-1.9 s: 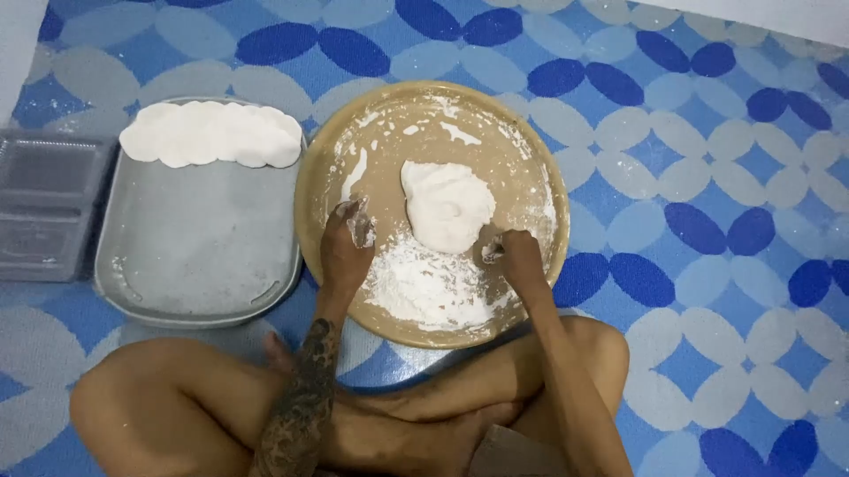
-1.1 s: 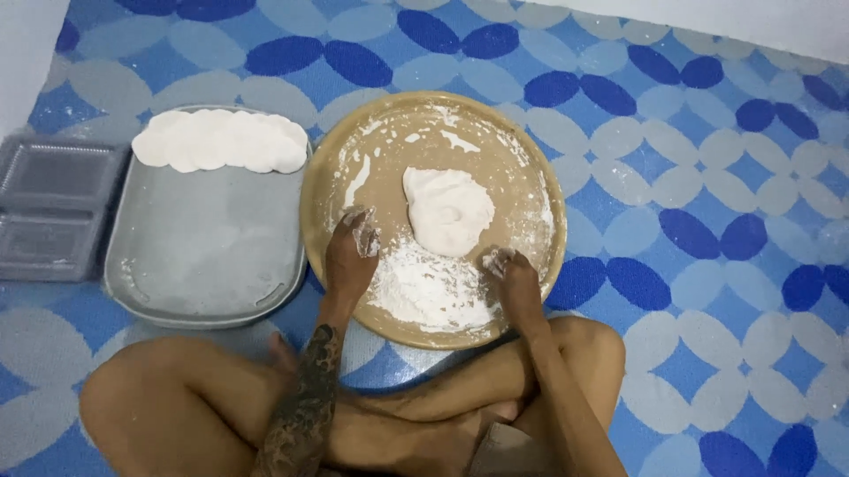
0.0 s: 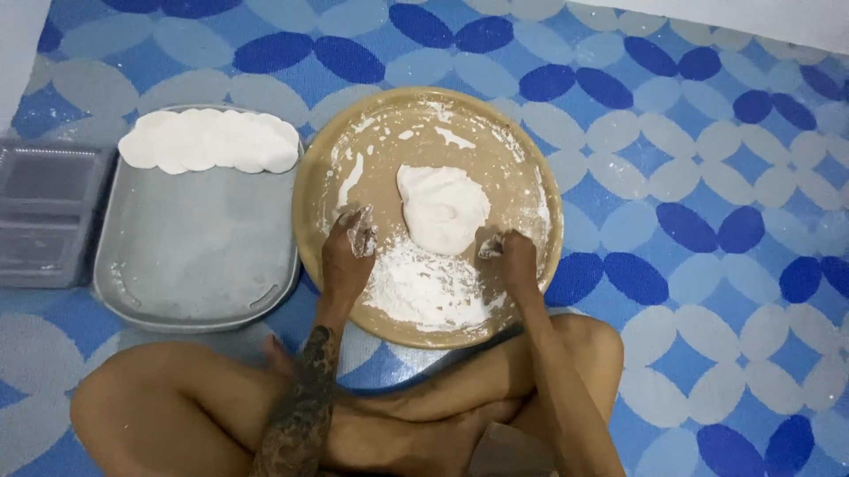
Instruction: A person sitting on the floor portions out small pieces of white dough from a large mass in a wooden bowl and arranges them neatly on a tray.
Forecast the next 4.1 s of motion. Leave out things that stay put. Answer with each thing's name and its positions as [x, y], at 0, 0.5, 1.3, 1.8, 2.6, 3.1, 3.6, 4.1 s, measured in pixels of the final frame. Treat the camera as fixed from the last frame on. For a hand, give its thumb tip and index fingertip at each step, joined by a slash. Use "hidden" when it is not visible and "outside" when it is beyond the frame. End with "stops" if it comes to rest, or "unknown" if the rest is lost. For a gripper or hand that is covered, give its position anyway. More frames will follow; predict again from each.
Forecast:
left hand: [372, 232]/[363, 212] [370, 234]/[364, 214] [376, 235]/[367, 214] [376, 241]/[380, 220] [384, 243]/[383, 221] [376, 239]/[371, 214] stops

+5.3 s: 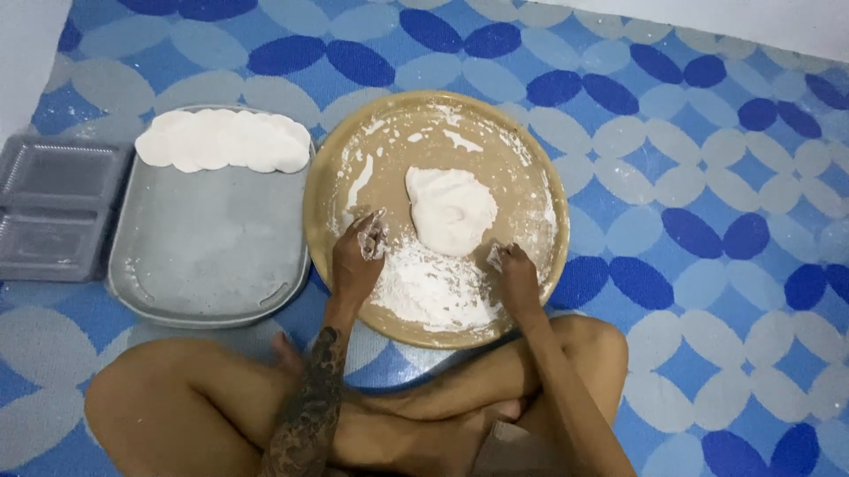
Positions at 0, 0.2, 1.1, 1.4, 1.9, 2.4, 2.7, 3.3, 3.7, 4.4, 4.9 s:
left hand: [379, 235]/[375, 211] [383, 237]/[379, 213] [382, 236]/[376, 215] [385, 238]/[383, 215] [380, 237]/[375, 214] [388, 238]/[383, 213] [385, 235]/[379, 209] [380, 241]/[374, 217] [384, 244]/[379, 218] [388, 239]/[384, 217] [392, 244]/[392, 222]
right hand: [492, 265]/[499, 254] [510, 257]/[512, 258] [493, 265]/[502, 263] [503, 249]/[500, 248] [497, 258]/[504, 250] [499, 245]/[501, 253] [499, 265]/[493, 253] [499, 282]/[495, 259] [495, 268]/[499, 259] [483, 272]/[499, 267] [499, 262]/[507, 256]

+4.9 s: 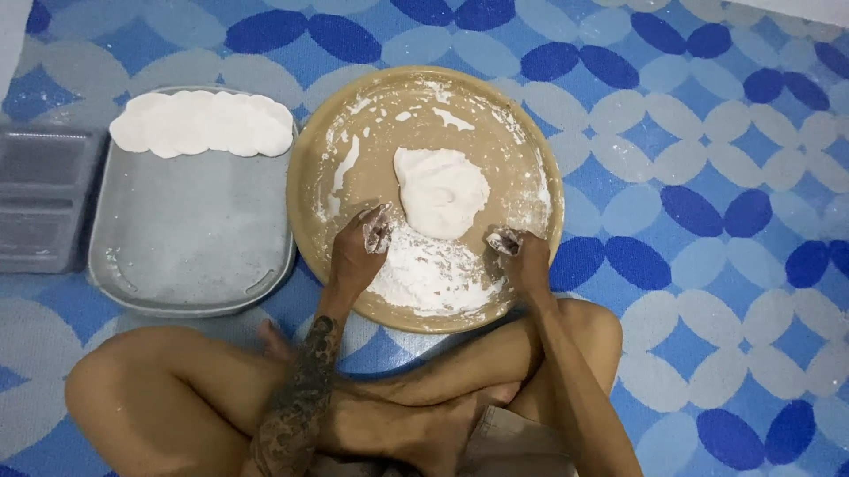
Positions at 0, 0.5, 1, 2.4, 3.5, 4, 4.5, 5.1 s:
right hand: [493, 249]/[501, 243] [484, 252]/[494, 241] [487, 250]/[499, 249] [479, 244]/[490, 241] [481, 250]/[493, 247] [484, 255]/[497, 250] [485, 253]/[495, 237] [470, 243]/[502, 230]

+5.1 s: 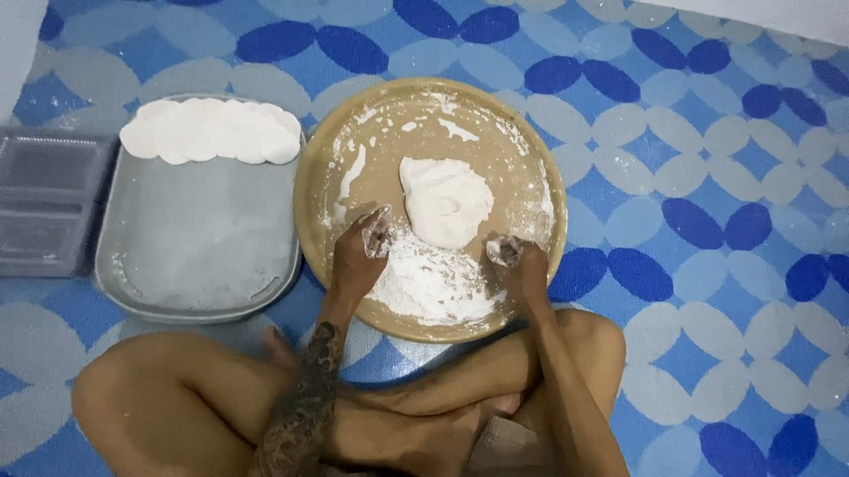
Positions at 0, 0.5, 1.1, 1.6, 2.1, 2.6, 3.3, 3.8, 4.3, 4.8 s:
small white dough piece: [495, 248] [495, 244] [485, 250] [461, 279] [461, 280] [461, 280] [461, 280] [448, 283] stops
left hand: [390, 235]/[384, 212] [388, 238]/[385, 214] [385, 236]/[386, 211] [380, 247]/[375, 219] [382, 243]/[376, 219] [382, 246]/[375, 220] [382, 246]/[377, 222] [387, 250]/[382, 226] [411, 266]/[411, 246] [409, 259]/[407, 240]
right hand: [476, 248]/[507, 236] [496, 251]/[502, 241] [484, 255]/[490, 247] [463, 294]/[460, 287] [464, 299]/[462, 284] [462, 303]/[459, 276] [469, 296]/[468, 274] [451, 301]/[460, 265] [462, 298]/[463, 278] [457, 292]/[461, 274]

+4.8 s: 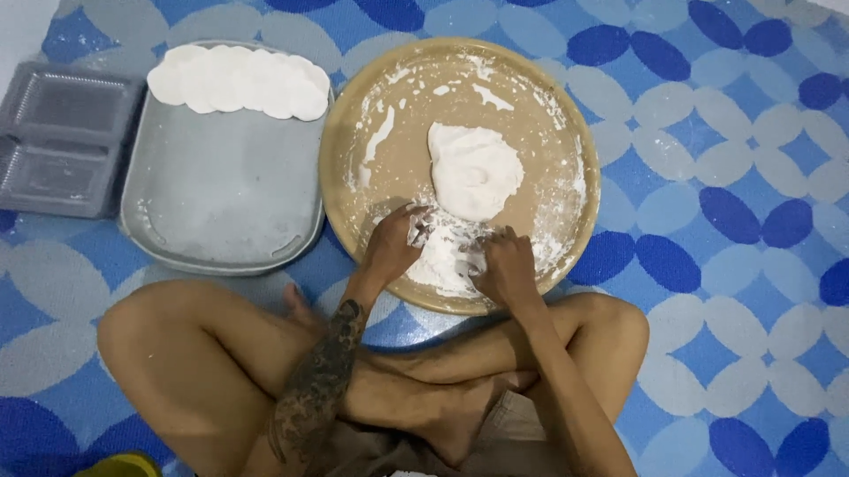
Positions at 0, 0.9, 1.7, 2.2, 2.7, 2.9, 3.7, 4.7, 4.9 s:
small white dough piece: [467, 264] [456, 227] [456, 221] [456, 224] [460, 221] [458, 220] [457, 215] [453, 211] [455, 206]
left hand: [430, 230]/[429, 211] [443, 236]/[444, 225] [443, 235]/[438, 208] [444, 241]/[440, 204] [450, 234]/[445, 208] [448, 229]/[443, 207] [443, 228]/[436, 218] [439, 226]/[435, 192] [445, 223]/[438, 191]
right hand: [475, 268]/[480, 250] [466, 254]/[467, 238] [463, 244]/[468, 229] [463, 242]/[467, 229] [465, 238]/[469, 225] [466, 237]/[469, 224] [465, 236]/[468, 220] [462, 233]/[465, 215] [459, 230]/[462, 215]

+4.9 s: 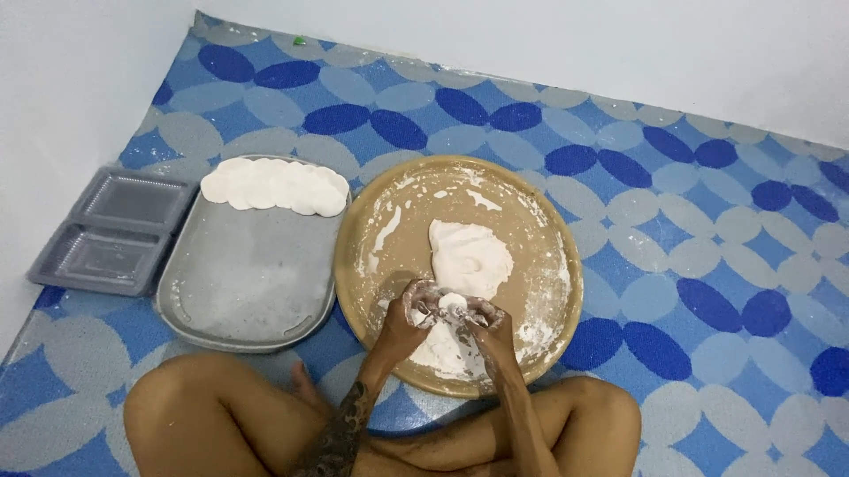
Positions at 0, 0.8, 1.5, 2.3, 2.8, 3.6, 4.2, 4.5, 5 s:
left hand: [443, 318]/[437, 288] [438, 315]/[431, 292] [438, 317]/[433, 293] [435, 313]/[428, 292] [437, 315]/[434, 296] [437, 312]/[431, 291] [436, 316]/[431, 289] [438, 314]/[436, 300] [437, 315]/[436, 306]

